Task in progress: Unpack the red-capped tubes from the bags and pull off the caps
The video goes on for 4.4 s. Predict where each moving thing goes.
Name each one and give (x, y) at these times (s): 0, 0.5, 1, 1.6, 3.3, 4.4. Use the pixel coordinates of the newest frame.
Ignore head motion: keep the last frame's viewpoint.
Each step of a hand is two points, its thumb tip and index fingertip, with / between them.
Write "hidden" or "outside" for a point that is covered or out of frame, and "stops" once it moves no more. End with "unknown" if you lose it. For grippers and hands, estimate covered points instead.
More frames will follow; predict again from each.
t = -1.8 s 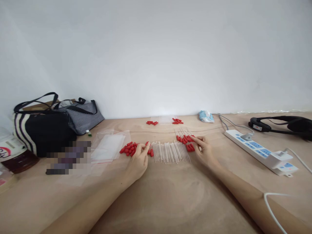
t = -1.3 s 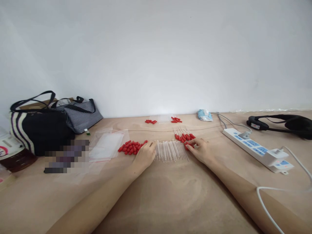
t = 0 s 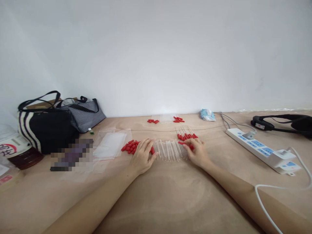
clear glass tube: (185, 133) (162, 156) (161, 160) (153, 143) hidden hidden
red rubber cap: (188, 145) (170, 155) (169, 160) (195, 138) hidden hidden
clear glass tube: hidden hidden hidden hidden (178, 136) (161, 162)
red rubber cap: hidden hidden hidden hidden (184, 138) (168, 162)
left hand: (156, 153)/(157, 141) (163, 158)/(164, 156) (161, 161)/(164, 160) (151, 146)/(156, 140) (155, 153)/(157, 143) (163, 161)/(164, 163)
right hand: (185, 145)/(185, 144) (172, 157)/(170, 154) (171, 161)/(170, 162) (192, 140)/(190, 136) (187, 140)/(187, 140) (170, 164)/(169, 164)

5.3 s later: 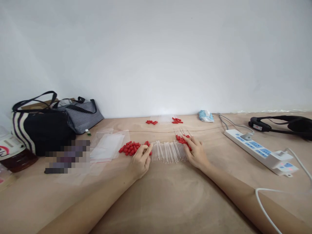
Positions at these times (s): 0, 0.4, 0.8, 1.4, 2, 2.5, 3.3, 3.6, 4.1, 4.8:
clear glass tube: (190, 133) (190, 133) (190, 133) (190, 133) (160, 159) (158, 161) (149, 146) (154, 148) hidden hidden
red rubber cap: (194, 139) (194, 139) (194, 139) (194, 138) (166, 158) (165, 161) (205, 140) (197, 144) hidden hidden
left hand: (149, 154)/(155, 145) (151, 148)/(156, 145) (162, 160)/(159, 149) (159, 163)/(156, 146) (160, 161)/(163, 156) (156, 160)/(159, 162) (149, 146)/(154, 141) (155, 150)/(159, 147) (155, 163)/(154, 145) (153, 159)/(151, 143)
right hand: (185, 146)/(181, 139) (189, 144)/(190, 144) (195, 137)/(196, 138) (194, 136)/(195, 141) (169, 158)/(170, 159) (171, 160)/(169, 161) (199, 141)/(200, 141) (194, 142)/(196, 145) (198, 139)/(196, 142) (189, 133)/(190, 136)

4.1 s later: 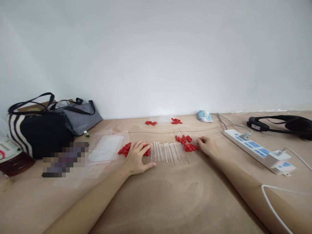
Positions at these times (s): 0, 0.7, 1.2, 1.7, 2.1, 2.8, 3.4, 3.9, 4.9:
clear glass tube: (185, 133) (185, 129) (161, 161) (160, 164) (150, 147) (161, 150) hidden hidden hidden
red rubber cap: (189, 138) (190, 133) (169, 161) (168, 163) (184, 140) (190, 141) hidden hidden hidden
clear glass tube: hidden hidden (185, 134) (185, 134) hidden hidden (185, 135) (162, 159) (153, 145)
red rubber cap: hidden hidden (190, 139) (190, 139) hidden hidden (190, 139) (171, 158) (192, 135)
left hand: (155, 164)/(153, 146) (153, 160)/(150, 145) (161, 163)/(163, 160) (159, 162)/(161, 164) (150, 152)/(156, 144) (164, 151)/(166, 150) (155, 160)/(158, 159) (158, 160)/(161, 153) (150, 150)/(155, 143)
right hand: (197, 140)/(196, 143) (188, 134)/(189, 137) (170, 162)/(166, 157) (172, 163)/(170, 163) (186, 145)/(181, 141) (190, 139)/(190, 143) (188, 137)/(191, 140) (171, 159)/(172, 160) (193, 137)/(193, 133)

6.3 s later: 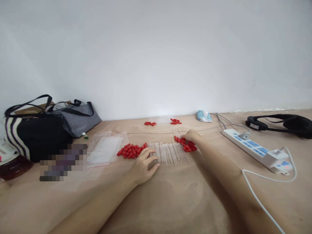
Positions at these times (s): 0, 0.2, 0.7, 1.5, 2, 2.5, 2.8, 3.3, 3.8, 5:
clear glass tube: (179, 133) (178, 125) (160, 161) (156, 156) (166, 147) hidden hidden hidden hidden hidden
red rubber cap: (183, 138) (185, 130) (168, 160) (181, 147) (197, 140) (196, 142) hidden hidden hidden hidden
clear glass tube: hidden hidden hidden hidden hidden hidden hidden (178, 135) (168, 144) (152, 149)
red rubber cap: hidden hidden hidden hidden hidden hidden (183, 140) (182, 140) (174, 145) (179, 143)
left hand: (157, 163)/(159, 160) (157, 162)/(160, 155) (160, 161)/(164, 160) (155, 158)/(159, 154) (166, 148)/(171, 146) (183, 168)/(174, 153) (182, 176)/(175, 155) (173, 164)/(171, 155) (152, 162)/(153, 149) (146, 158)/(152, 151)
right hand: (182, 137)/(186, 140) (182, 132)/(184, 135) (171, 161)/(166, 158) (182, 149)/(178, 148) (194, 139)/(195, 140) (196, 138)/(196, 143) (196, 138)/(195, 141) (181, 140)/(185, 143) (175, 147)/(177, 149) (181, 146)/(178, 144)

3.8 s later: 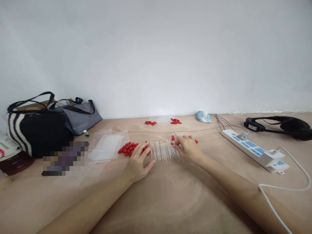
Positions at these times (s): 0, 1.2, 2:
clear glass tube: (169, 142) (153, 148) (175, 143)
red rubber cap: (174, 144) (179, 142) (195, 139)
left hand: (153, 160)/(154, 147) (147, 156)/(152, 149) (179, 150)/(177, 150)
right hand: (175, 145)/(177, 148) (181, 145)/(178, 142) (192, 139)/(193, 140)

